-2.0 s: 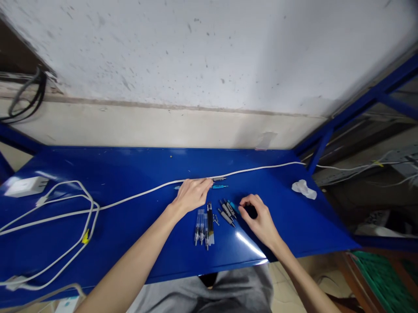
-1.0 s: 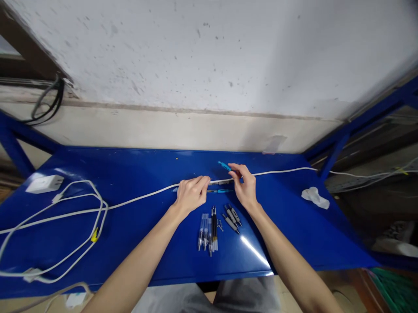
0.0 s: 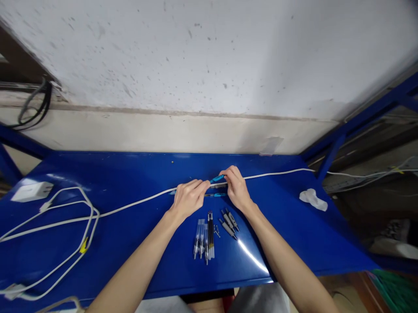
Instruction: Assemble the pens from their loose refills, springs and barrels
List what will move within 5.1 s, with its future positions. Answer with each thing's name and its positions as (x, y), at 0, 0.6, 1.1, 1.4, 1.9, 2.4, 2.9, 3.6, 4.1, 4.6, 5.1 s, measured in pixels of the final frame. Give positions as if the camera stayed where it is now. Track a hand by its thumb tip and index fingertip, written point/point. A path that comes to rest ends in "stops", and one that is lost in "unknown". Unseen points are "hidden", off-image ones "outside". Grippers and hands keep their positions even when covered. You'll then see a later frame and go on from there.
blue pen grip section: (217, 179) (217, 180) (216, 180) (215, 181) (217, 179) (218, 178) (220, 176) (216, 183) (219, 183) (221, 184) (227, 181)
clear pen barrel with blue clip: hidden hidden (173, 193) (171, 192) (179, 186) (184, 189) (204, 179) (205, 186) (207, 187) (208, 188) (210, 184)
left hand: (206, 187)/(209, 187) (206, 185)/(209, 184) (206, 184)/(209, 182) (207, 184)/(208, 180) (208, 188)/(212, 170) (211, 196)/(223, 180) (205, 182)/(205, 172) (205, 183)/(205, 185) (205, 185)/(206, 187) (204, 185)/(206, 187) (206, 184)/(207, 182)
right hand: (227, 176)/(219, 177) (227, 177)/(218, 178) (226, 178)/(218, 179) (223, 180)/(215, 180) (211, 192)/(204, 187) (217, 184)/(214, 187) (227, 175)/(224, 179) (219, 182)/(217, 183) (214, 187)/(215, 186) (214, 186)/(215, 188) (222, 182)/(221, 184)

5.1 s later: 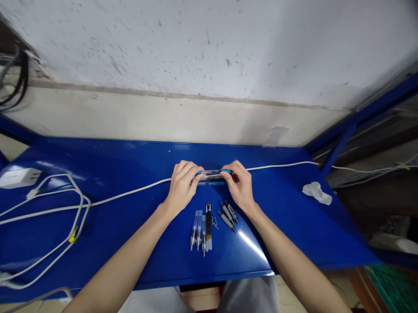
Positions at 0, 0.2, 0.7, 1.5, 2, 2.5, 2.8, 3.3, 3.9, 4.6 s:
blue pen grip section: (227, 171) (226, 172) (225, 176) hidden hidden (217, 188) stops
clear pen barrel with blue clip: (208, 172) (208, 172) (205, 178) hidden hidden (200, 194) (204, 191) (201, 190) (201, 190) hidden
clear pen barrel with grey clicker: (194, 229) (194, 229) (194, 229) (194, 229) (194, 229) (194, 229) (194, 229) (194, 229) (192, 232) (205, 175)
left hand: (204, 173)/(205, 171) (204, 174)/(205, 175) (207, 176)/(206, 177) (210, 185)/(207, 187) (209, 194)/(203, 196) (205, 191)/(204, 191) (209, 187)/(206, 191) (199, 189)/(198, 191) (190, 214)/(189, 218) (209, 175)/(211, 172)
right hand: (222, 171)/(220, 173) (222, 172)/(221, 177) (219, 175)/(218, 178) (212, 182)/(216, 190) (216, 182)/(213, 187) (228, 173)/(225, 181) (227, 173)/(224, 180) (228, 171)/(225, 176) (227, 171)/(224, 176) (215, 183)/(211, 179)

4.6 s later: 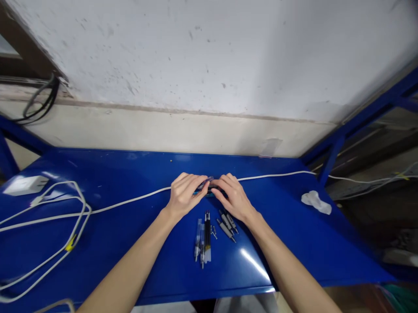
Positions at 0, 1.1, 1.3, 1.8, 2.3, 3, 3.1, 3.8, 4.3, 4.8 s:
black ink refill: (209, 235) (209, 235) (209, 238) (222, 199) (224, 171) (224, 170) (223, 170) (218, 180) (213, 182) hidden
left hand: (207, 183)/(209, 180) (207, 179)/(207, 178) (208, 179)/(207, 179) (206, 179)/(208, 175) (203, 184)/(211, 181) (211, 189)/(216, 183) (212, 190)/(217, 184) (213, 188)/(214, 186) (207, 184)/(209, 183) (211, 188)/(212, 187)
right hand: (214, 190)/(210, 187) (203, 275)/(202, 222) (203, 279)/(200, 221) (206, 224)/(222, 179) (209, 183)/(220, 167) (210, 184)/(217, 171) (210, 184)/(217, 172) (229, 176)/(227, 171) (219, 177)/(220, 178) (210, 184)/(213, 182)

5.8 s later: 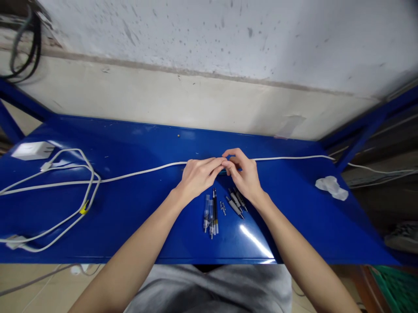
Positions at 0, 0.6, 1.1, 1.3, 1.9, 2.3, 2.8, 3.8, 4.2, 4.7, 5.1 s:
small metal spring: hidden hidden hidden (223, 206) (230, 163) (228, 161) (227, 164) hidden hidden hidden hidden
left hand: (221, 165)/(226, 162) (224, 165)/(226, 165) (226, 167)/(229, 167) (227, 168)/(229, 168) (225, 167)/(227, 167) (223, 163)/(224, 164) (224, 166)/(224, 167) (234, 173)/(232, 169) (230, 171)/(231, 170) (225, 169)/(225, 169) (226, 168)/(229, 163)
right hand: (223, 161)/(222, 158) (228, 215)/(223, 204) (223, 216)/(220, 209) (223, 216)/(222, 211) (232, 158)/(233, 158) (229, 165)/(229, 166) (229, 164)/(229, 165) (232, 166)/(236, 169) (233, 166)/(235, 181) (228, 167)/(235, 178) (231, 164)/(234, 175)

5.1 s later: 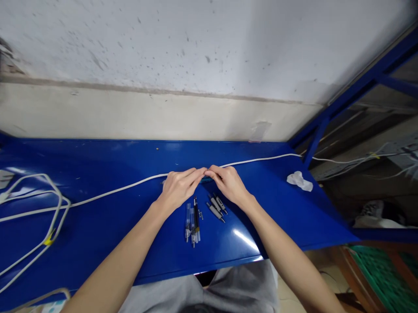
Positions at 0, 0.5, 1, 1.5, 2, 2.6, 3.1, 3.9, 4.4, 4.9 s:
clear pen barrel with grey clicker: (164, 181) (165, 181) (162, 181) (163, 181) (165, 181) (167, 184) (164, 183) (164, 182) (166, 181) (174, 181)
grey pen grip section: (221, 203) (221, 203) (226, 189) (211, 169) (215, 170) (220, 174) (218, 175) (217, 177) (215, 174) (209, 182)
left hand: (202, 176)/(206, 171) (204, 177)/(208, 175) (203, 175)/(206, 174) (201, 174)/(204, 173) (203, 175)/(206, 175) (206, 179)/(209, 180) (203, 178)/(206, 180) (202, 178)/(204, 181) (201, 178)/(206, 177) (200, 185)/(212, 170)
right hand: (206, 171)/(212, 181) (221, 210)/(215, 190) (225, 206)/(220, 179) (211, 163)/(207, 168) (211, 170)/(208, 172) (213, 175)/(211, 174) (214, 175)/(211, 176) (211, 178)/(208, 177) (209, 177)/(208, 173) (205, 185)/(198, 183)

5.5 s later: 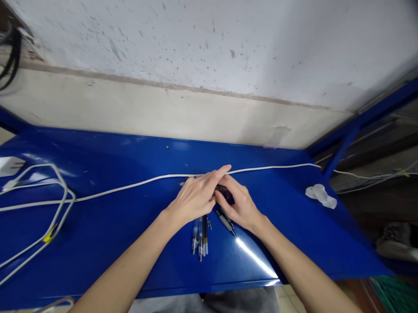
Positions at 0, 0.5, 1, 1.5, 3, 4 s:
clear pen barrel with grey clicker: (184, 183) (187, 182) (194, 176) (190, 177) (215, 182) (210, 188)
left hand: (210, 191)/(229, 167) (212, 194)/(233, 163) (218, 195)/(246, 174) (223, 197)/(250, 178) (218, 188)/(214, 188) (212, 192)/(218, 184)
right hand: (218, 193)/(211, 186) (222, 196)/(212, 197) (225, 184)/(222, 191) (224, 183)/(221, 188) (225, 180)/(228, 195) (221, 185)/(222, 194)

